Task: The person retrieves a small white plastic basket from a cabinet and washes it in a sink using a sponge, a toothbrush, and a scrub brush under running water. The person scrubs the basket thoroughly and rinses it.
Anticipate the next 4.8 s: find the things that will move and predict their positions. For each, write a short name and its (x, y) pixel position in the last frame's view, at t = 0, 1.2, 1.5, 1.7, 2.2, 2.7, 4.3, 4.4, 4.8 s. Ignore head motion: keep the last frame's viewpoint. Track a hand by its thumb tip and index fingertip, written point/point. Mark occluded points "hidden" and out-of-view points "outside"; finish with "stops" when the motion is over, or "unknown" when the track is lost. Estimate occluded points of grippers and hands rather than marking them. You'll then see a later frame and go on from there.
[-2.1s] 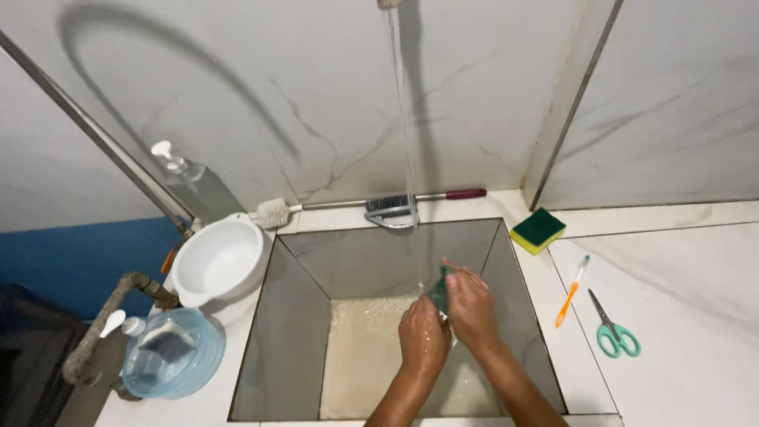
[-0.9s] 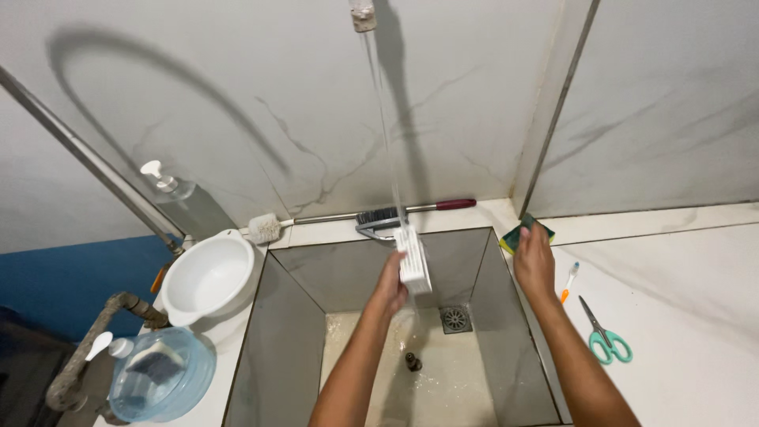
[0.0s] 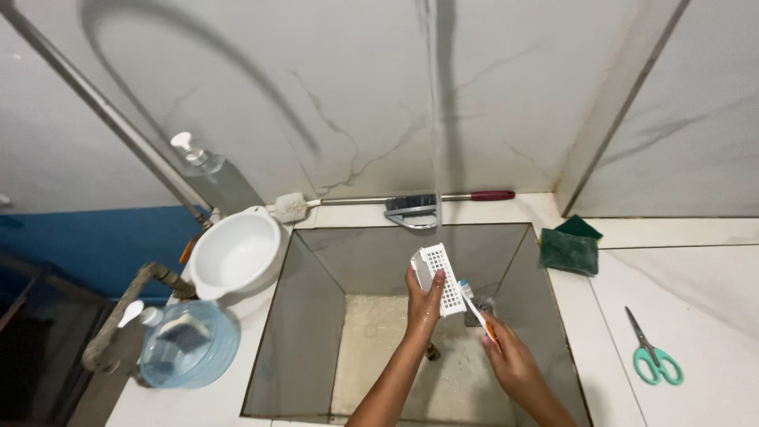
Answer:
small white plastic basket: (439, 280) (433, 274) (421, 278) (412, 279) (384, 271) (377, 279) (425, 287) (420, 287) (443, 300)
orange and white toothbrush: (483, 320) (437, 279) (420, 302) (414, 308) (442, 310) (421, 319) (468, 313) (472, 330) (483, 306)
left hand: (443, 270)/(414, 262) (402, 264)/(428, 262) (392, 266)/(418, 261) (383, 264)/(410, 259) (360, 270)/(381, 256) (378, 292)/(357, 259) (417, 282)/(418, 273) (419, 284)/(421, 277) (422, 284)/(424, 277)
right hand: (484, 335)/(483, 318) (455, 298)/(452, 281) (445, 323)/(438, 300) (440, 323)/(432, 300) (456, 324)/(448, 301) (437, 336)/(430, 305) (477, 346)/(471, 314) (480, 346)/(472, 314) (503, 338)/(493, 313)

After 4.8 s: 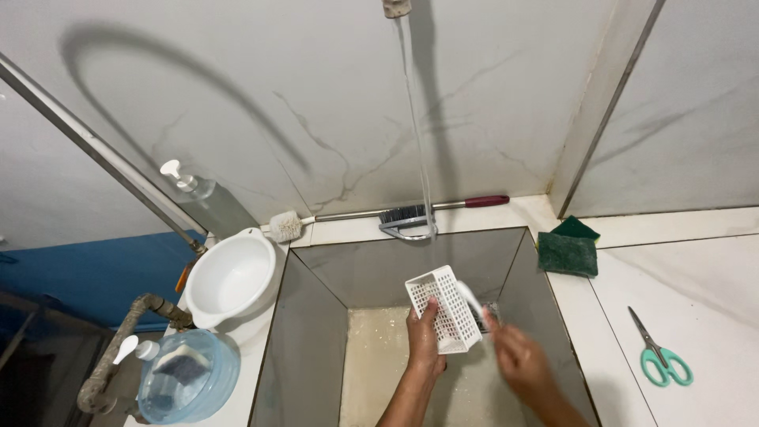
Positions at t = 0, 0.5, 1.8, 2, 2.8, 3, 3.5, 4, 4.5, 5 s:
small white plastic basket: (445, 310) (402, 285) (366, 296) (351, 286) (371, 301) (384, 322) (375, 308) (366, 297) (395, 308) (419, 337)
orange and white toothbrush: (485, 314) (585, 313) stops
gray scrub brush: (408, 222) (408, 222) (384, 276) (390, 315) (393, 292) (399, 299) (400, 306) (417, 348) (425, 293) (439, 312)
left hand: (422, 295)/(424, 287) (391, 283)/(390, 275) (354, 276)/(357, 280) (344, 274)/(349, 277) (366, 287)/(368, 290) (376, 294)/(378, 295) (377, 293)/(380, 294) (362, 278)/(366, 281) (390, 289)/(393, 291) (407, 314)/(402, 315)
right hand: (508, 343)/(496, 318) (472, 273)/(469, 262) (383, 292)/(395, 306) (387, 311)/(402, 323) (391, 304)/(403, 315) (393, 305)/(399, 315) (397, 307)/(403, 313) (417, 336)/(426, 345) (423, 301)/(432, 312) (442, 310)/(453, 311)

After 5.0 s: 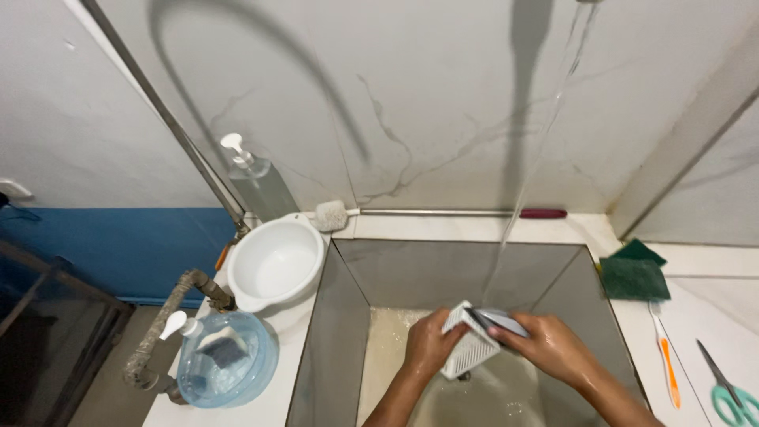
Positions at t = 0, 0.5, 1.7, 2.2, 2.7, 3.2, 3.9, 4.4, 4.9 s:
small white plastic basket: (468, 344) (484, 361) (440, 325) (462, 355) (441, 331) (463, 355) (476, 352) (473, 343) (469, 339)
gray scrub brush: (498, 323) (475, 307) (490, 330) (489, 321) (488, 370) (499, 323) (528, 315) (515, 346) (509, 324)
left hand: (459, 319)/(451, 319) (471, 328)/(458, 322) (419, 309)/(427, 304) (442, 323)/(431, 315) (445, 314)/(442, 310) (450, 313)/(448, 306) (472, 329)/(466, 320) (475, 340)/(466, 327) (463, 320)/(455, 305)
right hand: (502, 320)/(509, 323) (478, 321)/(492, 324) (480, 354)/(495, 353) (483, 338)/(486, 338) (486, 353)/(487, 352) (489, 344)/(488, 346) (519, 331)/(522, 335) (499, 354)/(509, 353) (507, 332)/(514, 325)

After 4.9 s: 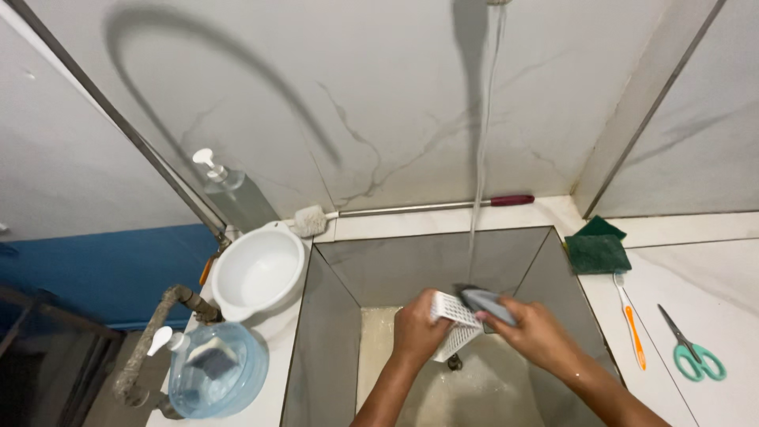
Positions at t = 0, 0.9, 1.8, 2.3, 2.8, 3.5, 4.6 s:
small white plastic basket: (454, 325) (431, 299) (407, 269) (233, 210) (247, 197) stops
orange and white toothbrush: (630, 319) (630, 319) (383, 232) (213, 172) (186, 152) (194, 161) (194, 163)
gray scrub brush: (486, 305) (520, 236) (500, 206) stops
left hand: (448, 307)/(440, 294) (392, 280)/(425, 276) (416, 249)/(381, 235) (247, 201)/(221, 143) (254, 193)/(235, 140) stops
right hand: (488, 315)/(496, 309) (528, 253)/(534, 233) unknown

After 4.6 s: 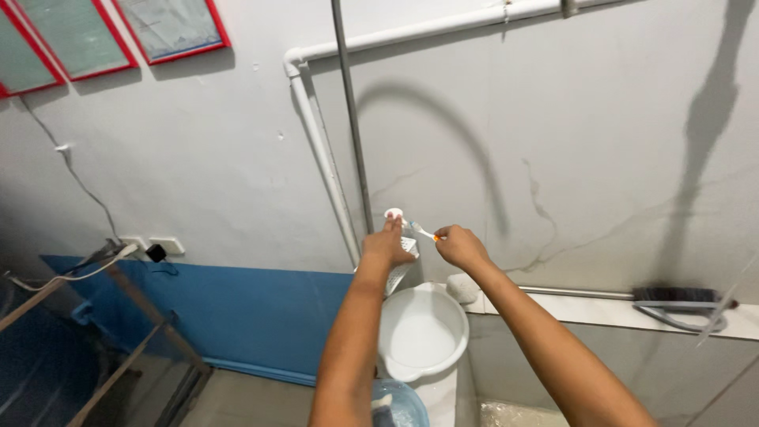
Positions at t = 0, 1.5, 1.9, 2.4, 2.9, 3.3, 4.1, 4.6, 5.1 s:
small white plastic basket: (401, 263) outside outside outside outside outside outside outside outside
orange and white toothbrush: (432, 236) outside outside outside outside outside outside outside outside
left hand: (412, 260)/(394, 212) (655, 396)/(668, 392) (658, 397)/(669, 395) (659, 398)/(670, 397) outside/(667, 403) outside/(663, 401) (639, 409)/(670, 402) outside outside
right hand: (442, 240)/(438, 236) outside outside outside outside outside outside outside outside

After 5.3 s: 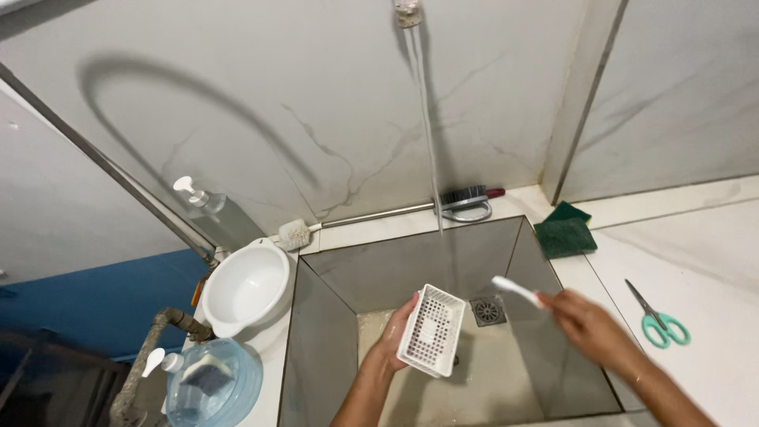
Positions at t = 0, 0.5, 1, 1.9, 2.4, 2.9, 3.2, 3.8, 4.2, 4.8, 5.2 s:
small white plastic basket: (432, 330) (450, 302) (439, 305) (432, 310) (433, 310) (423, 306) (421, 301) (456, 260) (441, 269) (450, 282) (436, 281)
orange and white toothbrush: (529, 297) (460, 310) (466, 334) (457, 342) (458, 350) (454, 345) (464, 322) (608, 297) stops
left hand: (417, 292)/(447, 303) (422, 287)/(433, 265) (421, 296)/(440, 272) (415, 297)/(433, 277) (405, 292)/(425, 271) (393, 288)/(418, 268) (390, 276)/(414, 260) (436, 228)/(457, 230) (428, 230)/(438, 222) (440, 247)/(449, 250) (418, 250)/(435, 257)
right hand: (546, 313)/(524, 290) (465, 320)/(457, 303) (479, 335)/(467, 326) (475, 351)/(459, 334) (470, 362)/(456, 348) (485, 358)/(456, 328) (498, 344)/(470, 313) (514, 259)/(509, 254) (428, 224)/(423, 234) (411, 303)/(405, 303) (433, 246)/(432, 257)

